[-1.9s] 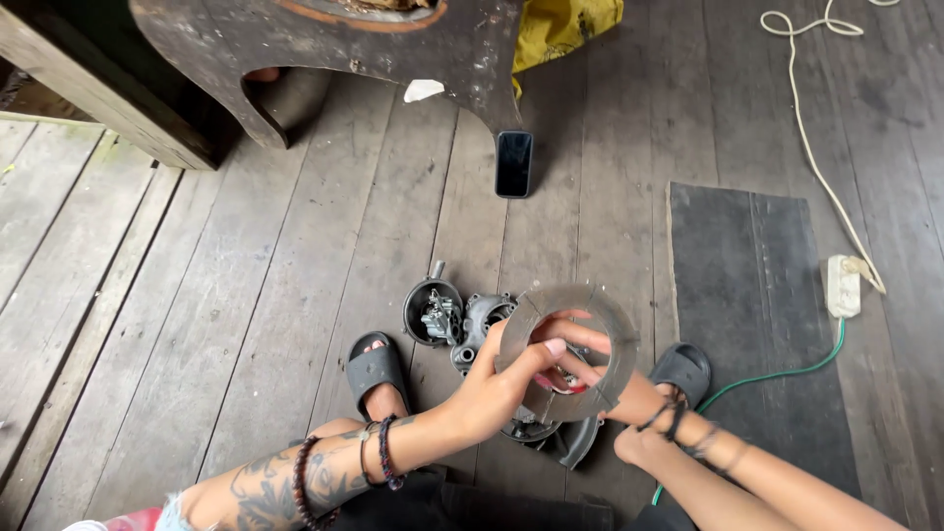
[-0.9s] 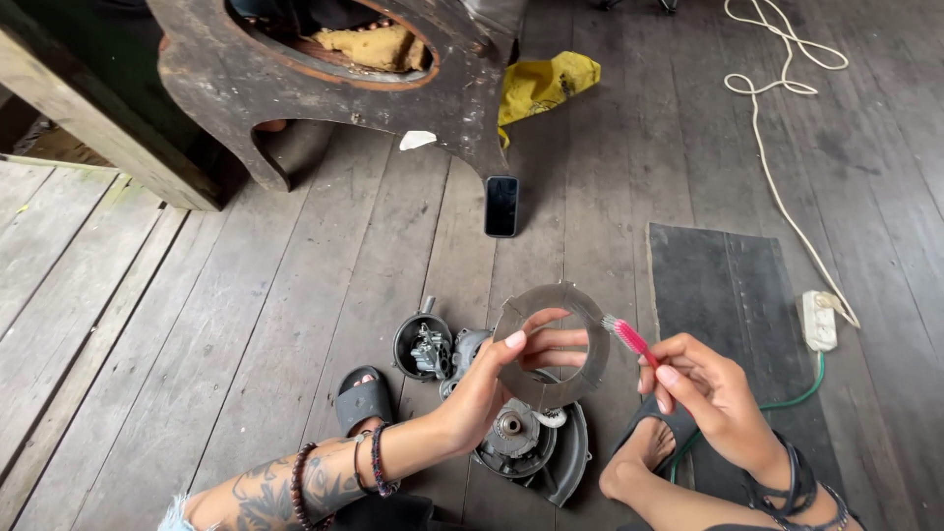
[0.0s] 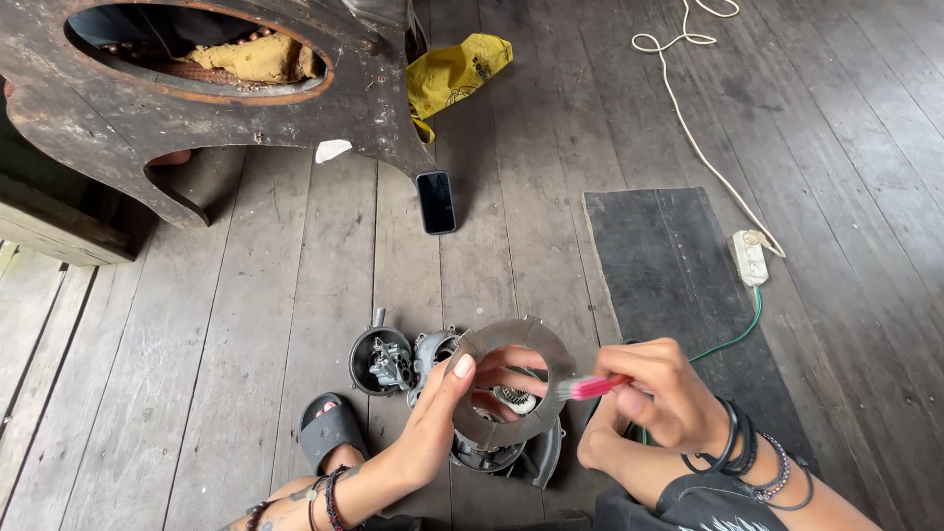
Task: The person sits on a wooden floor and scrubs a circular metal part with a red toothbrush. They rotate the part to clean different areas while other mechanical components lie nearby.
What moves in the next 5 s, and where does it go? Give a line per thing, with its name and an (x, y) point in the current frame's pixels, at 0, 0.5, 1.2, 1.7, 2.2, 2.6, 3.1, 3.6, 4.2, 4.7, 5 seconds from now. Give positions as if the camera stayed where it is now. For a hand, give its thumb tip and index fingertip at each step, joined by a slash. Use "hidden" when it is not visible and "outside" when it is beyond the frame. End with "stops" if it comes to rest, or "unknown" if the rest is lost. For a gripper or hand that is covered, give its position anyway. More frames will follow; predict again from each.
flat metal ring plate: (509, 382) (507, 371) (510, 372) (512, 372) (508, 375) (515, 393) (518, 398) (524, 404) (535, 420) stops
red toothbrush: (627, 382) (634, 363) (605, 397) (620, 377) (636, 353) (632, 366) (647, 344) (629, 348) (635, 344) (656, 322) (647, 337)
left hand: (468, 354)/(530, 352) (469, 358)/(534, 344) (472, 359)/(536, 345) (476, 358)/(542, 343) (473, 356)/(534, 348) (482, 357)/(536, 347) (486, 361)/(539, 351) (494, 369)/(545, 353) (513, 398)/(559, 370) (515, 392)/(558, 399) (520, 397)/(564, 387)
right hand: (615, 398)/(613, 397) (596, 373)/(618, 383) (568, 415)/(596, 411) (583, 393)/(609, 395) (599, 361)/(616, 368) (596, 378)/(617, 375) (611, 358)/(630, 360) (607, 365)/(600, 369) (555, 399)/(604, 379) (584, 373)/(626, 360) (579, 392)/(621, 375)

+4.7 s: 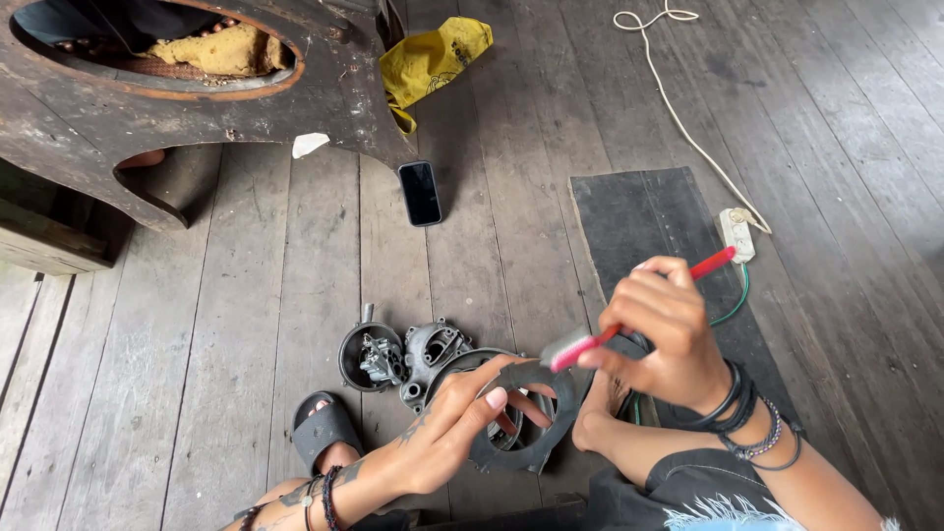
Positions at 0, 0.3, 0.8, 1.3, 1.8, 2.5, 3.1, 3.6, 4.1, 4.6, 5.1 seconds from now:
red toothbrush: (642, 310) (634, 325) (650, 303) (651, 323) (639, 323) (639, 324) (631, 335) (652, 321) (639, 333) (621, 339) (616, 338)
right hand: (571, 365)/(613, 349) (567, 385)/(609, 365) (577, 363)/(619, 347) (581, 380)/(622, 361) (562, 388)/(607, 364) (567, 383)/(607, 360) (560, 397)/(603, 372) (575, 385)/(617, 364) (568, 396)/(609, 372) (557, 403)/(598, 374) (553, 404)/(590, 375)

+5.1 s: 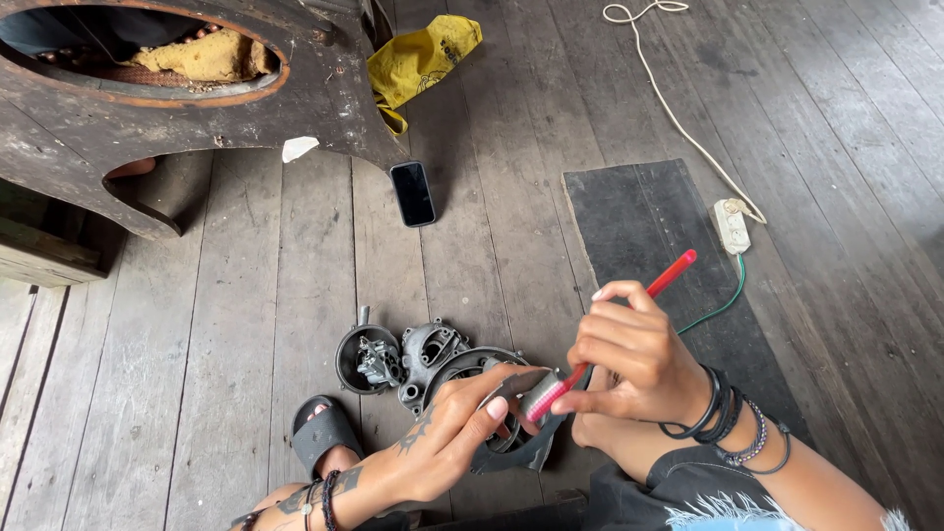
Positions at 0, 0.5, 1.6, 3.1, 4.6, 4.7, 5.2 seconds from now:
flat metal ring plate: (516, 420) (518, 412) (514, 414) (512, 415) (492, 387) stops
red toothbrush: (611, 336) (625, 319) (641, 320) (631, 334) (620, 348) (606, 359) (620, 350)
left hand: (500, 397)/(544, 377) (497, 391)/(541, 367) (489, 390)/(538, 368) (491, 396)/(541, 372) (451, 367)/(508, 345) stops
right hand: (549, 404)/(585, 374) (557, 386)/(594, 357) (572, 384)/(610, 360) (571, 398)/(603, 372) (553, 401)/(592, 378) (541, 416)/(583, 388) (553, 405)/(593, 379)

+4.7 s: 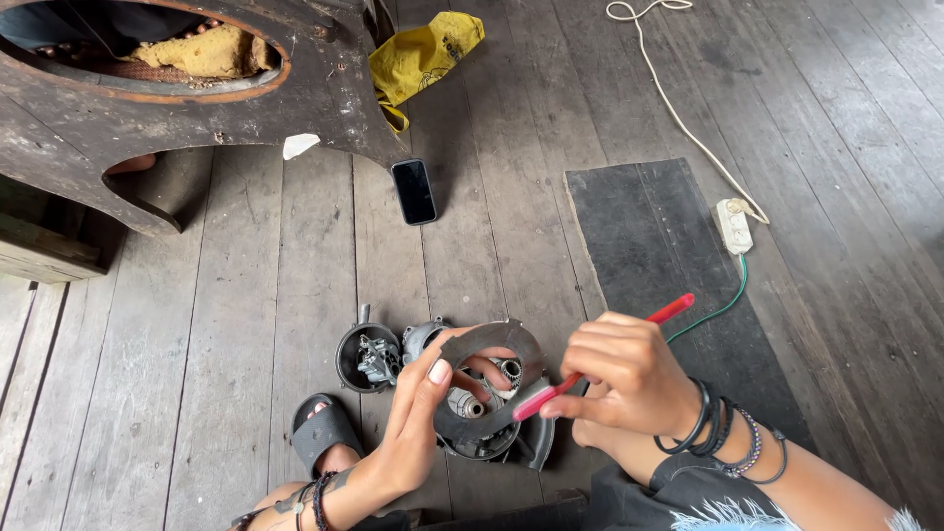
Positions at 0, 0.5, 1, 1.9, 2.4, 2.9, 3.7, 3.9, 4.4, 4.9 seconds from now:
flat metal ring plate: (485, 381) (487, 381) (485, 382) (485, 378) (490, 385) (488, 387) (484, 381) (482, 380) (489, 396) (505, 411)
red toothbrush: (603, 357) (617, 347) (624, 340) (595, 360) (612, 348) (620, 346) (613, 359) (596, 371) (646, 341) (620, 364)
left hand: (445, 363)/(501, 342) (442, 366)/(502, 342) (443, 368)/(501, 338) (444, 359)/(500, 336) (451, 364)/(509, 342) (446, 371)/(505, 344) (438, 365)/(504, 345) (438, 363)/(501, 344) (447, 375)/(512, 363) (470, 390)/(526, 372)
right hand: (538, 414)/(581, 385) (550, 402)/(591, 377) (556, 388)/(594, 369) (535, 414)/(578, 388) (547, 400)/(586, 376) (552, 391)/(597, 372) (548, 401)/(588, 383) (536, 418)/(578, 392) (579, 371)/(616, 363) (579, 404)/(568, 372)

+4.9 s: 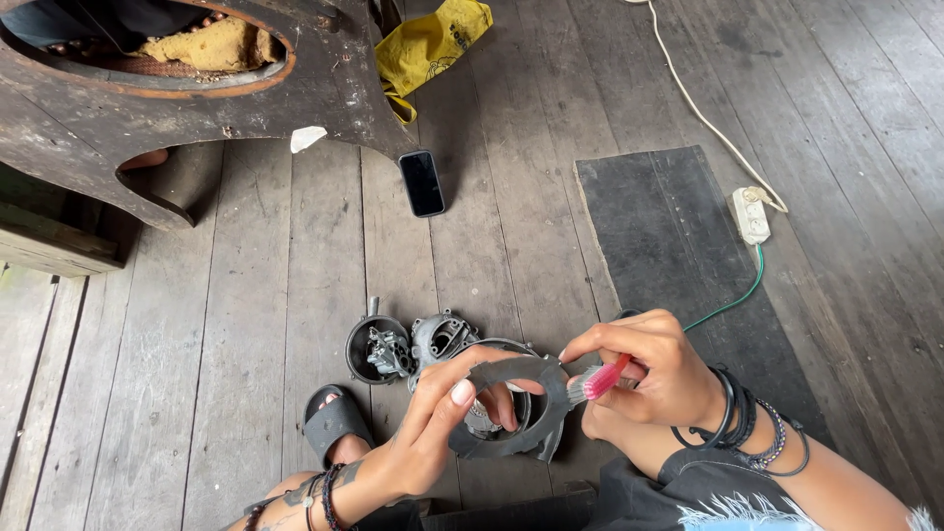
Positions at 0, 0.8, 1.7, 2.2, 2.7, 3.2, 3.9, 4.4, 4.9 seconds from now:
flat metal ring plate: (507, 406) (547, 374) (572, 348) (571, 349) (574, 344) (574, 339) (562, 352) (536, 376) (526, 390)
red toothbrush: (625, 358) (655, 369) (683, 343) (681, 349) (680, 349) (678, 344) (674, 335) (635, 318) (621, 341)
left hand: (471, 386)/(528, 366) (490, 367)/(524, 362) (489, 355)/(510, 328) (479, 349)/(509, 325) (477, 346)/(508, 319) (477, 344)/(507, 315) (506, 378)/(520, 338) (506, 375)/(525, 361) (500, 370)/(527, 374)
right hand: (583, 399)/(572, 366) (599, 373)/(618, 380) (629, 336)/(639, 346) (625, 342)/(637, 351) (624, 341)/(637, 350) (623, 333)/(634, 346) (616, 331)/(621, 342) (623, 331)/(611, 324) (580, 366)/(599, 358)

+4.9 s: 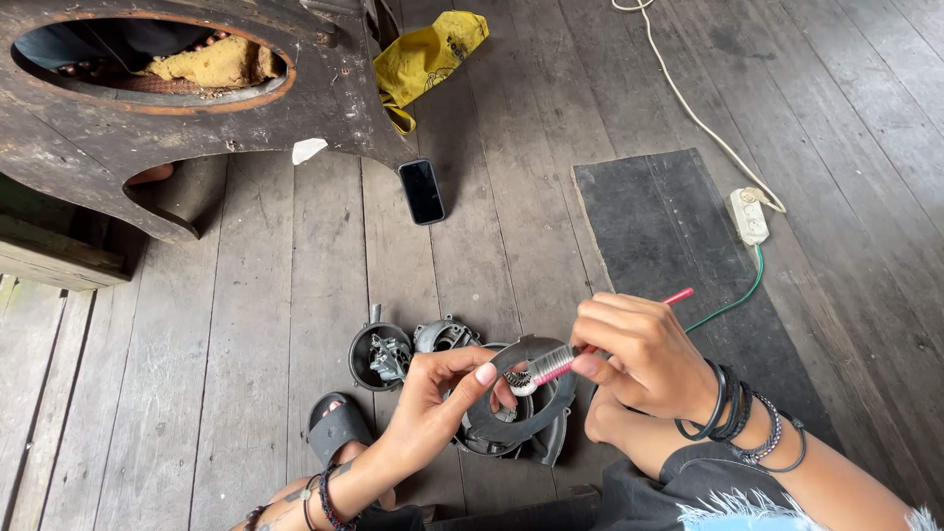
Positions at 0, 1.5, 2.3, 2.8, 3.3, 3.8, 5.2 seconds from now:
flat metal ring plate: (521, 389) (510, 416) (508, 410) (505, 395) (510, 383) (502, 380) (497, 381)
red toothbrush: (612, 338) (621, 348) (634, 330) (607, 321) (613, 287) (610, 270) (620, 285)
left hand: (495, 371)/(522, 374) (497, 371)/(502, 419) (496, 364)/(497, 416) (483, 348)/(501, 386) (480, 337)/(491, 392) (472, 332)/(486, 386) (467, 330)/(493, 354)
right hand: (572, 364)/(592, 356) (559, 391)/(603, 373) (564, 359)/(603, 353) (553, 349)/(584, 342) (560, 330)/(598, 326) (551, 316)/(592, 313) (555, 352)/(595, 333)

